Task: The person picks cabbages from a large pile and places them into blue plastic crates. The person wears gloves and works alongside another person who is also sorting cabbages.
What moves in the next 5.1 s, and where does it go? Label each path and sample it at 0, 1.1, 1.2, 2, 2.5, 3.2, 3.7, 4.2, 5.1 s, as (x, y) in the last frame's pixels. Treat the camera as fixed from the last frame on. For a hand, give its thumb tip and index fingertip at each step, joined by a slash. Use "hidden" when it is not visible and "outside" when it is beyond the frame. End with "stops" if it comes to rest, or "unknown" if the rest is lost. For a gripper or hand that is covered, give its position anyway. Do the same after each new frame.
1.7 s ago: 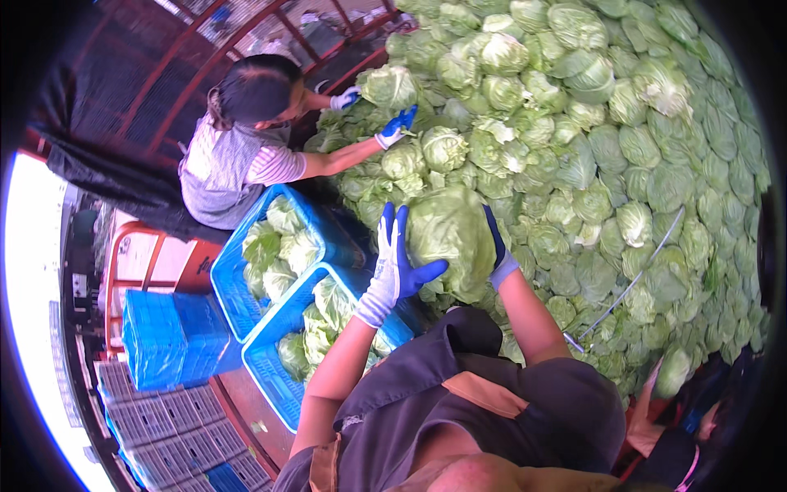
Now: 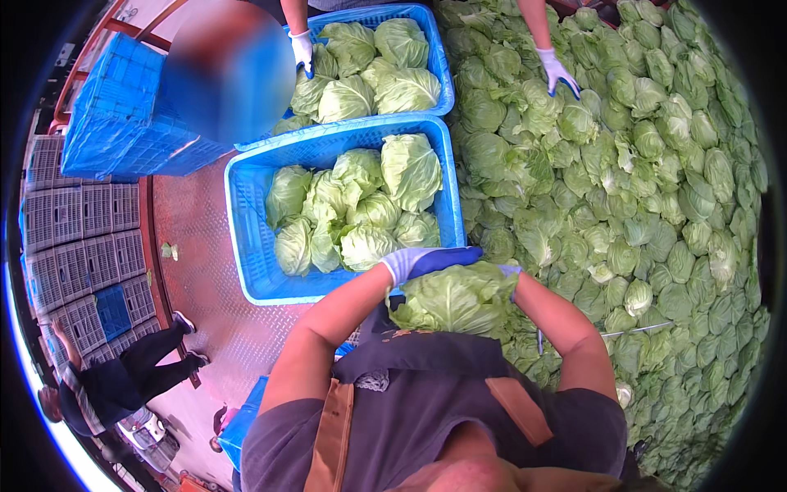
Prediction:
green cabbage: (453, 299) (418, 236) (414, 235) (396, 232) (420, 228) hidden hidden hidden hidden
loose cabbage leaf: hidden hidden hidden hidden hidden (527, 243) (527, 243) (501, 248) (527, 247)
left hand: (468, 260)/(480, 256) (406, 243)/(401, 224) (403, 240)/(399, 223) (376, 274)/(376, 240) (376, 275)/(373, 242) (426, 227)/(413, 217) (493, 249)/(495, 249) (483, 256)/(486, 249) (488, 264)/(501, 257)
right hand: (459, 257)/(443, 269) (408, 244)/(410, 225) (408, 244)/(410, 225) (403, 237)/(414, 228) (392, 243)/(400, 227) (560, 280)/(568, 286) (582, 293)/(593, 297) (574, 263)/(569, 267) (523, 264)/(533, 260)

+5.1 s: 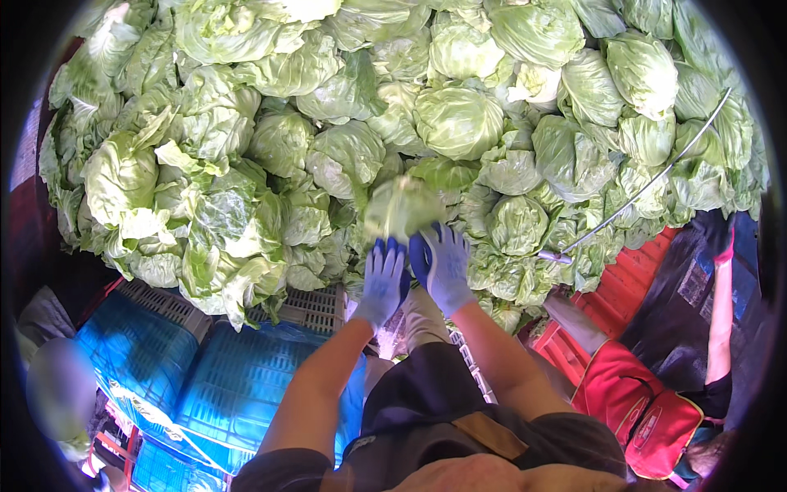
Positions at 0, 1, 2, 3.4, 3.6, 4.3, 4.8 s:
round green cabbage: hidden (371, 163) (341, 459) hidden hidden hidden hidden
left hand: (396, 278)/(397, 250) (375, 175)/(357, 146) (286, 485)/(303, 461) (390, 312)/(384, 292) (388, 283)/(384, 263) (223, 218)/(204, 204) (155, 287)/(151, 280)
right hand: (422, 245)/(428, 216) (414, 143)/(378, 139) (328, 442)/(307, 426) (455, 217)/(473, 219) (455, 192)/(472, 177) (260, 169)/(265, 161) (250, 165)/(268, 155)

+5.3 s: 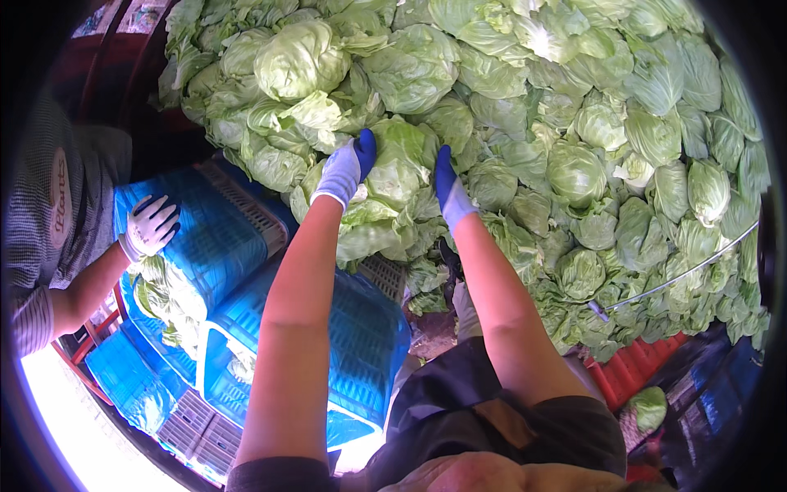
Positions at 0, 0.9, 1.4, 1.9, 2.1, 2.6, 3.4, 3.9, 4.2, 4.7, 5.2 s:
large pale cabbage: (400, 162) (370, 390) outside (270, 456) (258, 437) (262, 325) (231, 406) (243, 372) (259, 346) (251, 343) (248, 355)
left hand: (366, 130)/(361, 151) (193, 403)/(207, 319) unknown

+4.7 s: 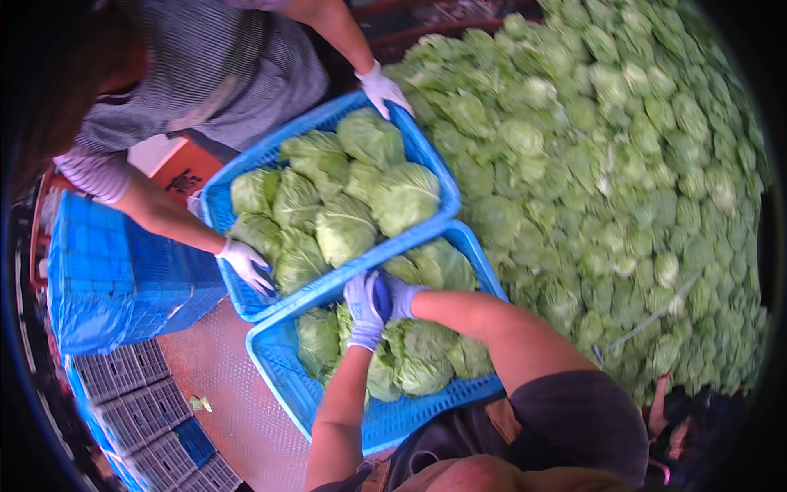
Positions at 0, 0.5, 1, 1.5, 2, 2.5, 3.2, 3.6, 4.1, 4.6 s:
leafy light green cabbage: hidden hidden hidden (474, 228) (584, 218) (410, 400) (416, 382) stops
left hand: (380, 291)/(373, 271) (384, 299)/(381, 282) (455, 260)/(443, 236) (464, 213)/(474, 227) (589, 244)/(593, 214) (356, 405)/(372, 376) (400, 377)/(386, 360) (421, 368)/(403, 352) (434, 410)/(419, 375) (427, 418)/(408, 377)
right hand: (367, 313)/(354, 297) (357, 299)/(354, 290) (471, 263)/(469, 238) (491, 204)/(493, 208) (597, 220)/(577, 208) (466, 362)/(445, 353) (422, 399)/(405, 379) (424, 396)/(404, 372) (435, 396)/(416, 390) (434, 413)/(409, 396)

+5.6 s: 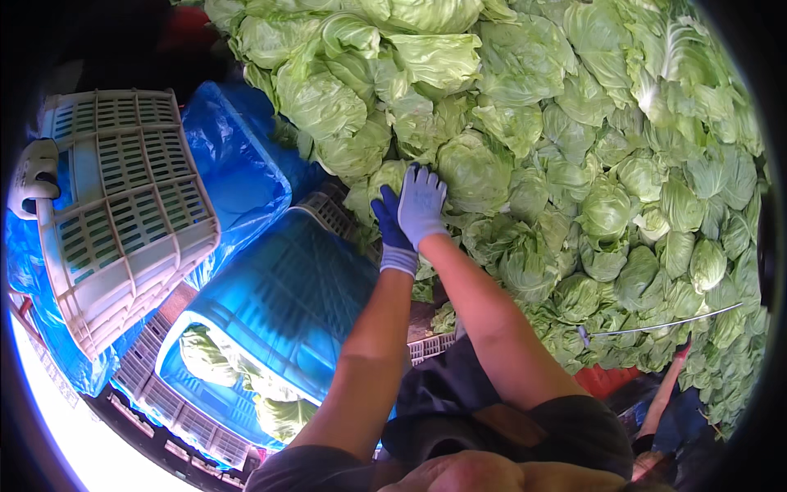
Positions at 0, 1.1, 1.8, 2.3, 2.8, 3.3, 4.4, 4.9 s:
leafy light green cabbage: (285, 416) (285, 416) (250, 355) (239, 369) (239, 369) hidden hidden hidden
large green cabbage: (393, 191) (280, 379) (322, 385) (319, 385) (285, 425) (350, 443) (394, 193) (402, 194)
left hand: (373, 194)/(410, 169) (229, 456)/(178, 367) (243, 352)/(246, 330) (305, 385)/(290, 371) (283, 460)/(250, 438) outside (365, 191)/(361, 192) (442, 223)/(430, 199)
right hand: (391, 190)/(413, 167) outside/(301, 415) (315, 339)/(331, 296) (319, 407)/(316, 376) (293, 420)/(280, 394) (393, 383)/(351, 363) (468, 199)/(469, 193) (532, 223)/(541, 212)

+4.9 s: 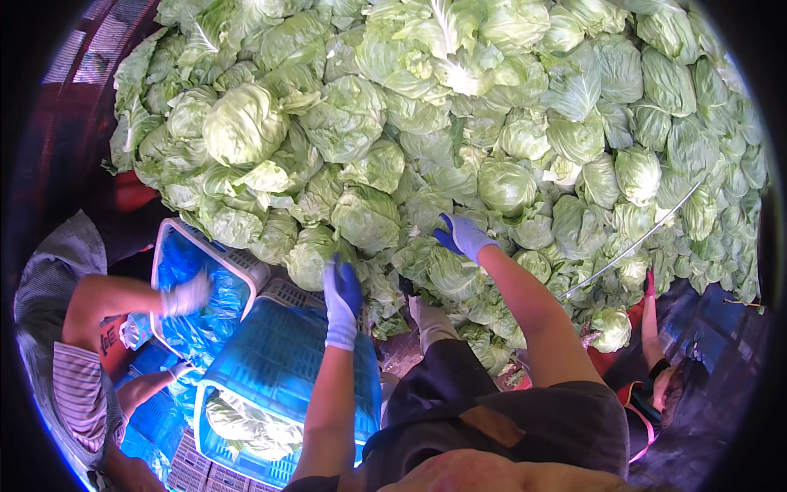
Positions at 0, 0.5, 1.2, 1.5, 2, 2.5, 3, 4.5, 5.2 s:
whitish green cabbage: (637, 175) (637, 175) (637, 175) (637, 175) (637, 175) (627, 171) (633, 170) (314, 467) (312, 443)
left hand: (347, 269)/(335, 254) (296, 379)/(286, 358) (292, 376)/(282, 354) (289, 372)/(283, 356) (284, 351)/(277, 330) (274, 354)/(267, 334) (273, 353)/(266, 332) (290, 489)/(282, 452) (325, 459)/(286, 444)
right hand: (437, 231)/(444, 216) (438, 70)/(444, 33) (383, 123)/(362, 82) (470, 228)/(476, 191) (670, 170)/(697, 174) (606, 168)/(638, 154) (610, 180)/(649, 174) (311, 431)/(314, 436) (344, 431)/(312, 408)

